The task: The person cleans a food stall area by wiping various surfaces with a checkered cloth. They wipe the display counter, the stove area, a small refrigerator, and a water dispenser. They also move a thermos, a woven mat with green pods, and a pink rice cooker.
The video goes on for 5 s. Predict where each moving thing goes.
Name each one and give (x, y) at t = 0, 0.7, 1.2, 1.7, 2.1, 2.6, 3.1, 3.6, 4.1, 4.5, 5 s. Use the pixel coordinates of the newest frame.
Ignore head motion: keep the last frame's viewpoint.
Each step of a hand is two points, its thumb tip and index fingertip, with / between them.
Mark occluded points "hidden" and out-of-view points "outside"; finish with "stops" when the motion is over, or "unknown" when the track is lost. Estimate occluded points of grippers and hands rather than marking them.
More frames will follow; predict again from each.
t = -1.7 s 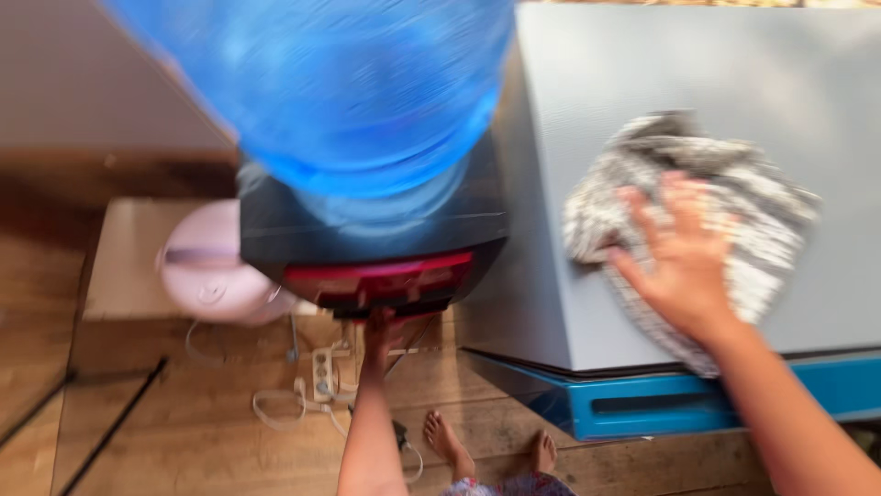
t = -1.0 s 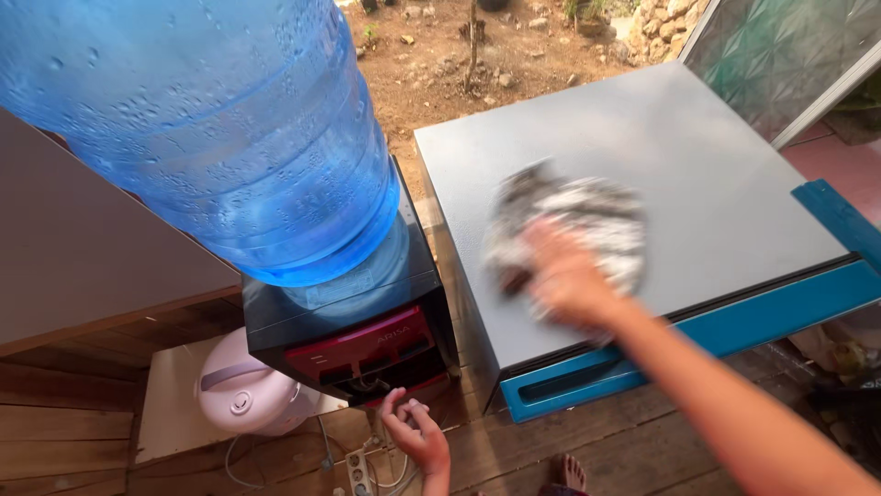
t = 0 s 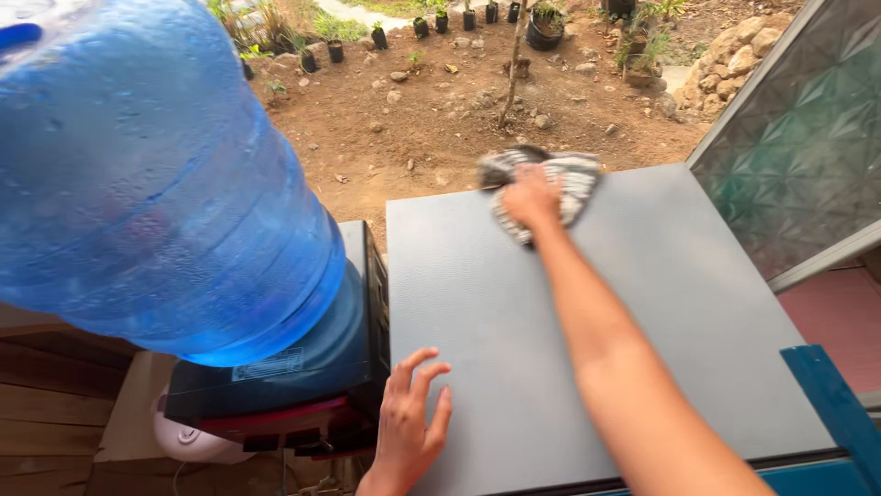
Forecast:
checkered cloth: (541, 189) (518, 180) (418, 253) (698, 182) (704, 351) outside (778, 275) (877, 380) (727, 388) outside outside
left hand: (442, 392)/(444, 371) (466, 350)/(459, 316) (465, 354)/(449, 317) (446, 326)/(438, 293) (465, 331)/(457, 298) (536, 427)/(529, 384) (633, 408)/(615, 367) (631, 396)/(605, 357) (654, 413)/(616, 373) outside outside
right hand: (514, 195)/(525, 170) (494, 191)/(499, 165) (413, 297)/(401, 259) (665, 180)/(701, 156) (674, 392)/(687, 342) outside (773, 288)/(782, 246) (856, 396)/(875, 340) (699, 439)/(689, 383) (785, 442)/(792, 414) outside

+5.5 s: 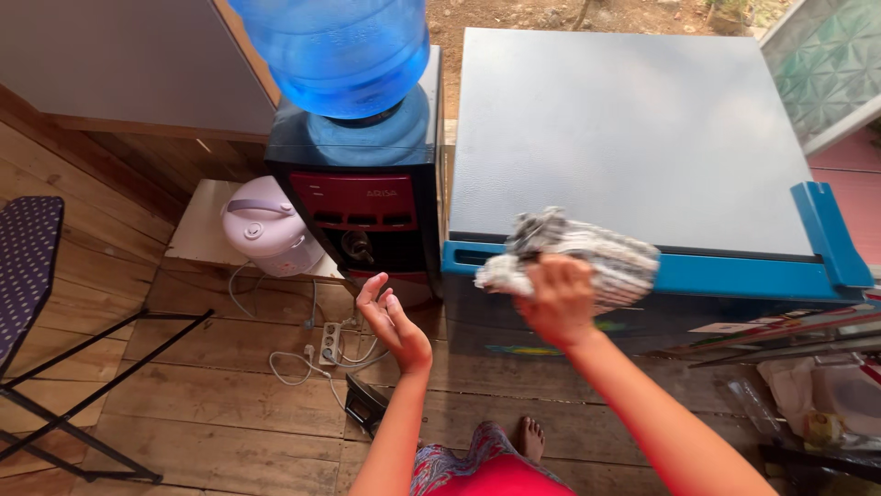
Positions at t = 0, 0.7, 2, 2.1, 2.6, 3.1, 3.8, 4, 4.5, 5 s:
checkered cloth: (571, 262) (372, 205) (403, 201) (447, 192) (464, 163) (432, 172) (378, 189) (334, 187) (293, 173) (279, 272)
left hand: (390, 299)/(380, 277) (293, 342)/(296, 329) (283, 282)/(284, 270) (302, 266)/(305, 255) (340, 153)/(330, 130) (336, 187)/(324, 167) (301, 260)/(292, 239) (259, 322)/(252, 301) (170, 413)/(164, 395) (171, 410)/(172, 397)
right hand: (523, 287)/(538, 264) (359, 169)/(372, 154) (390, 189)/(411, 165) (432, 175)/(457, 159) (441, 97)/(462, 90) (445, 80)/(448, 82) (354, 193)/(361, 166) (304, 193)/(301, 160) (280, 165)/(271, 146) (283, 240)/(295, 250)

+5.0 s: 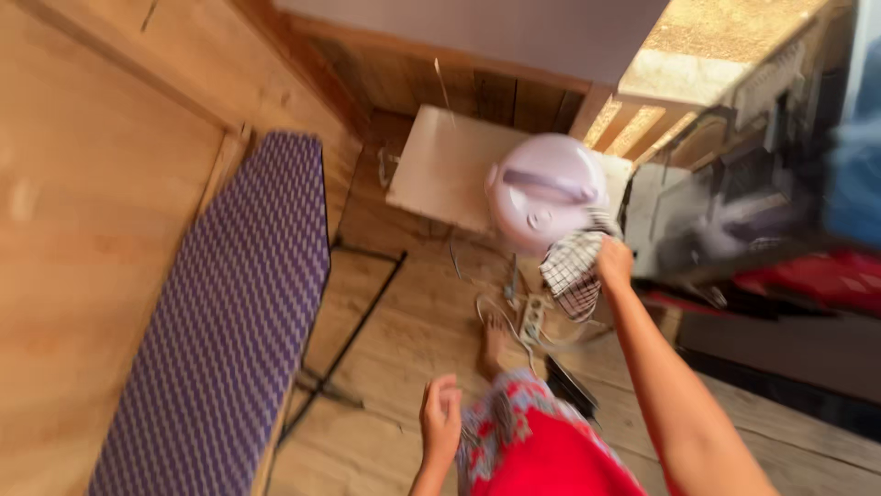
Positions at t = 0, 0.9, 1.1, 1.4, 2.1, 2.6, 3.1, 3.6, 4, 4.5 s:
checkered cloth: (577, 269) (473, 254) (525, 296) (489, 318) (453, 268) (451, 347) (546, 488) outside outside (326, 383)
pink rice cooker: (546, 193) (472, 232) (487, 252) (481, 259) (477, 288) (454, 345) (527, 460) outside (433, 460) (348, 362)
left hand: (454, 401)/(453, 387) (431, 235)/(436, 220) (475, 249)/(479, 228) (451, 248)/(456, 224) (399, 337)/(415, 340) (367, 320)/(383, 326) (411, 287)/(409, 307) (529, 181)/(530, 198) (530, 213)/(520, 233) (273, 213)/(301, 222)
right hand: (602, 236)/(599, 246) (454, 270)/(460, 260) (510, 304)/(516, 299) (495, 319)/(484, 325) (473, 260)/(469, 257) (485, 334)/(483, 327) (551, 474)/(540, 470) outside (402, 482)/(411, 469) (336, 357)/(332, 361)

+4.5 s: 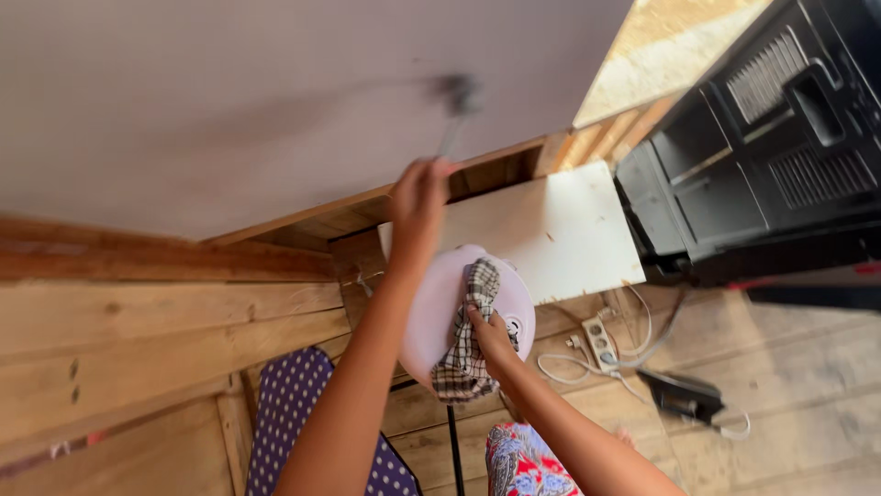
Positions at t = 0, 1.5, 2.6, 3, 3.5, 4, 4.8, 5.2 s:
checkered cloth: (471, 338) outside outside outside outside outside outside outside
pink rice cooker: (468, 324) outside outside outside outside outside outside outside
left hand: (439, 164)/(457, 169) (855, 478)/(845, 486) outside outside outside outside outside outside
right hand: (472, 312)/(468, 318) outside outside unknown

